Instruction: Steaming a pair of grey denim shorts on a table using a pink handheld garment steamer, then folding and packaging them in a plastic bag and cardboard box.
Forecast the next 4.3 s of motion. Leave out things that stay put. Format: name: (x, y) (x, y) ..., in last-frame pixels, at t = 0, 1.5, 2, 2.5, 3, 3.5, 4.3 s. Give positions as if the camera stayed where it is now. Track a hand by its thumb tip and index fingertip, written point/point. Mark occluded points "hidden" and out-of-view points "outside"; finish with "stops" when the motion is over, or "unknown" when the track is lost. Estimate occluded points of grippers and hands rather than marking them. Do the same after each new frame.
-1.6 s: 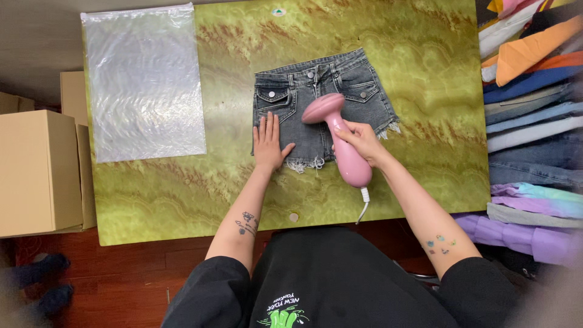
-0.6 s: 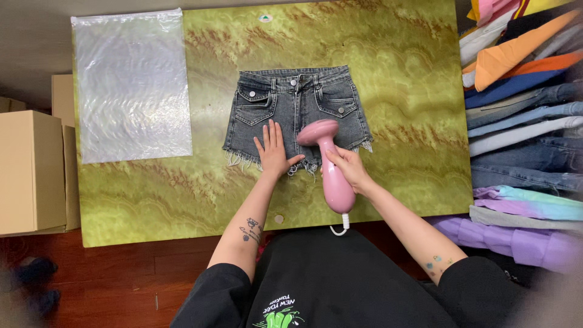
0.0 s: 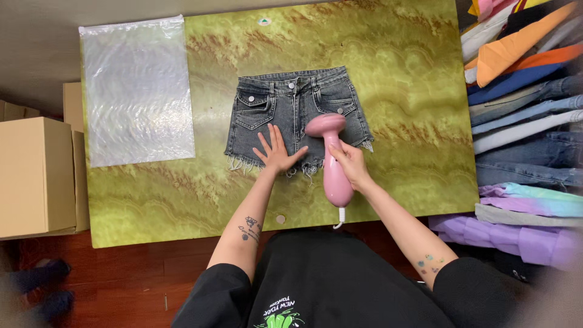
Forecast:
pink handheld garment steamer: (333, 159) (350, 127) (345, 127) (345, 125) (353, 137) (343, 152) (336, 124)
grey denim shorts: (297, 119) (297, 119) (297, 119) (297, 119) (292, 132) (285, 127) (287, 130)
left hand: (309, 150)/(276, 126) (309, 181)/(278, 145) (308, 182)/(278, 145) (309, 186)/(279, 148) (258, 150)/(258, 115) (304, 187)/(294, 152) (302, 190)/(297, 154)
right hand: (330, 148)/(332, 141) (343, 114)/(346, 110) (338, 113)/(342, 108) (353, 105)/(341, 122) (345, 143)/(344, 133) (333, 143)/(335, 145) (328, 108)/(329, 121)

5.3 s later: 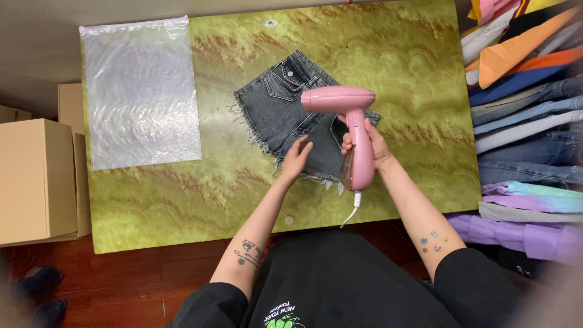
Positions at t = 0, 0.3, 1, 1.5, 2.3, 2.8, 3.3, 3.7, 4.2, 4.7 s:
pink handheld garment steamer: (358, 135) (345, 137) (371, 135) (373, 140) (330, 159) (333, 156) (372, 157) (383, 144) (387, 155) (394, 159)
grey denim shorts: (303, 119) (304, 117) (332, 128) (334, 126) (326, 111) stops
left hand: (313, 143)/(309, 136) (295, 158)/(282, 132) (301, 169)/(289, 141) (303, 168)/(287, 140) (303, 176)/(285, 150) (291, 162)/(283, 136) (291, 163)/(284, 140) (292, 162)/(285, 138) (291, 164)/(283, 140) (293, 164)/(290, 142)
right hand: (367, 115)/(346, 134) (349, 119)/(330, 124) (390, 134)/(363, 126) (389, 141)/(366, 134) (316, 154)/(320, 158) (325, 147)/(320, 147) (384, 151)/(387, 148) (384, 140)/(397, 133) (386, 157)/(398, 165) (397, 160)/(404, 170)

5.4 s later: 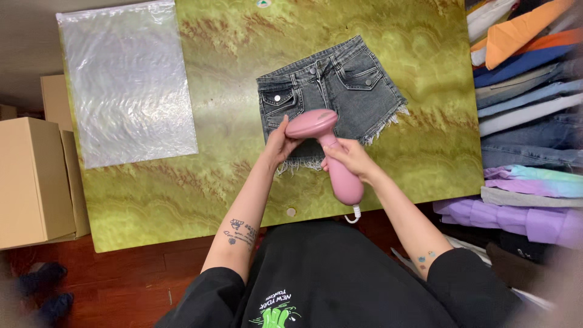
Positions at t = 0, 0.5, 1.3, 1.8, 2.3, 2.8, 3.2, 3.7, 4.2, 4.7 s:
pink handheld garment steamer: (333, 154) (327, 154) (309, 152) (293, 164) (308, 172) (312, 175) (311, 164) (348, 166) (380, 132) (382, 142)
grey denim shorts: (326, 100) (326, 100) (326, 100) (326, 100) (326, 100) (326, 100) (326, 100) (326, 100) (321, 91) (305, 92)
left hand: (287, 115)/(297, 120) (293, 155)/(279, 108) (258, 144)/(262, 118) (249, 135)/(268, 118) (250, 134)/(268, 115) (251, 133)/(267, 114) (267, 132)/(266, 112) (271, 138)/(267, 108) (340, 137)/(333, 117) (276, 136)/(284, 117)
right hand: (325, 149)/(321, 149) (315, 145)/(317, 147) (298, 141)/(296, 143) (284, 154)/(282, 155) (298, 160)/(297, 167) (304, 166)/(299, 168) (300, 161)/(296, 160) (337, 163)/(334, 165) (367, 121)/(362, 124) (371, 131)/(367, 137)

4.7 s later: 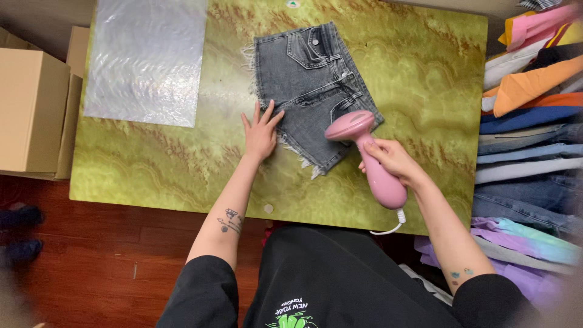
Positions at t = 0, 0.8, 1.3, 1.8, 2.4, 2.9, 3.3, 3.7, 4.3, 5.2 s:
pink handheld garment steamer: (372, 158) (300, 149) (307, 157) (304, 147) (288, 160) (280, 172) (279, 140) (274, 144) (286, 140) (282, 148)
left hand: (273, 130)/(284, 114) (267, 112)/(270, 100) (266, 104)/(267, 94) (288, 142)/(281, 141) (297, 173)/(288, 153) (290, 186)/(282, 168) (289, 152)/(276, 133) (287, 153)/(276, 140) (297, 148)/(283, 133) (290, 160)/(281, 144)
right hand: (363, 144)/(359, 149) (292, 136)/(290, 141) (296, 147)/(295, 156) (303, 132)/(298, 139) (326, 146)/(327, 114) (302, 146)/(314, 117) (301, 147)/(314, 118) (295, 156)/(313, 116) (298, 165)/(314, 117) (300, 152)/(314, 118)

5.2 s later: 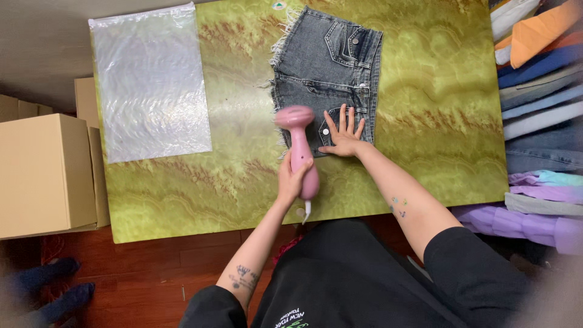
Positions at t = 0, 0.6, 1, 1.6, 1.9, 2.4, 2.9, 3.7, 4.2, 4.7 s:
pink handheld garment steamer: (301, 150) (299, 165) (302, 138) (294, 170) (298, 147) (296, 159) (301, 137) (300, 169) (296, 148) (303, 156)
left hand: (311, 160)/(298, 146) (308, 175)/(297, 162) (313, 147)/(299, 132) (305, 179)/(292, 166) (309, 155)/(296, 141) (309, 168)/(299, 160) (311, 145)/(297, 131) (311, 176)/(297, 162) (308, 155)/(295, 144) (315, 165)/(299, 151)
right hand: (317, 150)/(324, 112) (321, 148)/(325, 111) (321, 148)/(328, 110) (322, 147)/(327, 109) (322, 147)/(327, 110) (322, 147)/(327, 109) (323, 146)/(327, 108) (322, 148)/(327, 109) (322, 147)/(327, 108) (329, 161)/(332, 123)

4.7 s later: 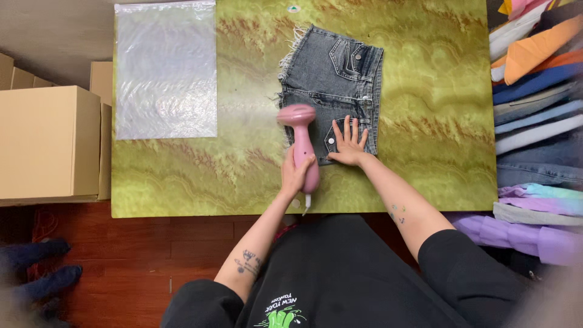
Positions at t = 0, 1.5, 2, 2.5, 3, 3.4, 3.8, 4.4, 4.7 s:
pink handheld garment steamer: (302, 147) (312, 181) (301, 137) (299, 158) (297, 160) (305, 140) (301, 151) (303, 127) (299, 163)
left hand: (313, 155)/(299, 142) (321, 191)/(310, 175) (313, 145)/(302, 133) (308, 165)/(299, 151) (305, 168)/(299, 158) (315, 148)/(305, 137) (311, 158)/(301, 146) (313, 132)/(304, 122) (309, 171)/(300, 160)

